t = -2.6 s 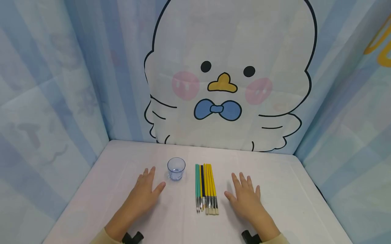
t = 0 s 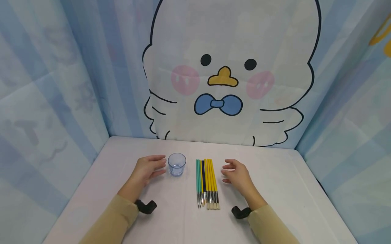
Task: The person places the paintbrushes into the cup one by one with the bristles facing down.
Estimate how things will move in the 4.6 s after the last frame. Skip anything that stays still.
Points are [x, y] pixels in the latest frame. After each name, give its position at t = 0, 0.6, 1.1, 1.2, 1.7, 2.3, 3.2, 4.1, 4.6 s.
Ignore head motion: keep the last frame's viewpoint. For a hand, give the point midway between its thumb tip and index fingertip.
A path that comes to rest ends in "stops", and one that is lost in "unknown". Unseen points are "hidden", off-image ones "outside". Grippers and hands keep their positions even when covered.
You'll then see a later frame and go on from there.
right hand: [224, 164] [218, 164] [215, 166] [215, 166] [214, 168] [213, 169] [215, 170] [215, 166] [216, 164]

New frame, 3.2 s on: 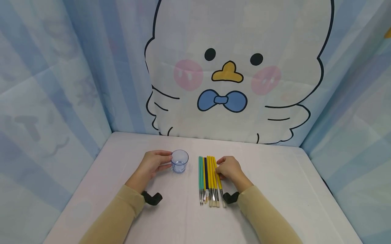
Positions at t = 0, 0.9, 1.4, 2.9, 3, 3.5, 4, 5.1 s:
yellow paintbrush: [219, 182] [220, 179] [220, 178] [213, 152] [212, 151] [202, 143] [193, 137] [179, 144]
right hand: [218, 167] [218, 164] [219, 162] [217, 138] [215, 137] [206, 130] [198, 125] [182, 132]

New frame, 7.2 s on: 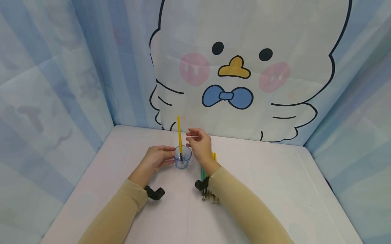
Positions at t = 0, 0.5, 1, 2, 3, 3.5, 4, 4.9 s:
right hand: [189, 133] [196, 135] [203, 138] [215, 146] [219, 161] stops

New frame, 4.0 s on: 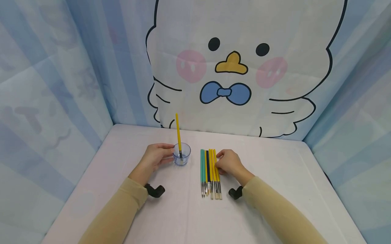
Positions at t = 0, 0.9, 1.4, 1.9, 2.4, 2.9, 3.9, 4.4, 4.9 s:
yellow paintbrush: [218, 174] [220, 172] [220, 168] [220, 161] [217, 155] [207, 151] [198, 140] [193, 131] [189, 129]
right hand: [217, 161] [218, 159] [218, 154] [219, 147] [217, 142] [207, 140] [201, 128] [196, 120] [193, 118]

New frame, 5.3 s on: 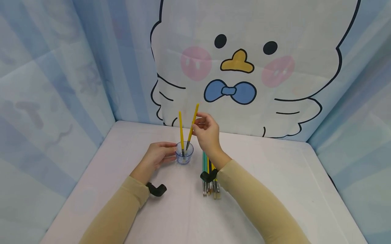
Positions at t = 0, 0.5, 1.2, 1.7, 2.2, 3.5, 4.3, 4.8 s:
yellow paintbrush: [192, 129] [190, 134] [186, 136] stops
right hand: [195, 119] [192, 123] [188, 127] [186, 126] [187, 128] [206, 133] [217, 139] [219, 142]

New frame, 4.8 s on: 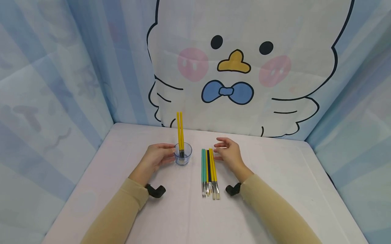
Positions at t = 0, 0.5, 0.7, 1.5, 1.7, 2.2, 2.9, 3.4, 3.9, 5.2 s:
right hand: [217, 143] [217, 150] [217, 152] [215, 158] [214, 159] [214, 160] [214, 161] [215, 160] [215, 159] [217, 154]

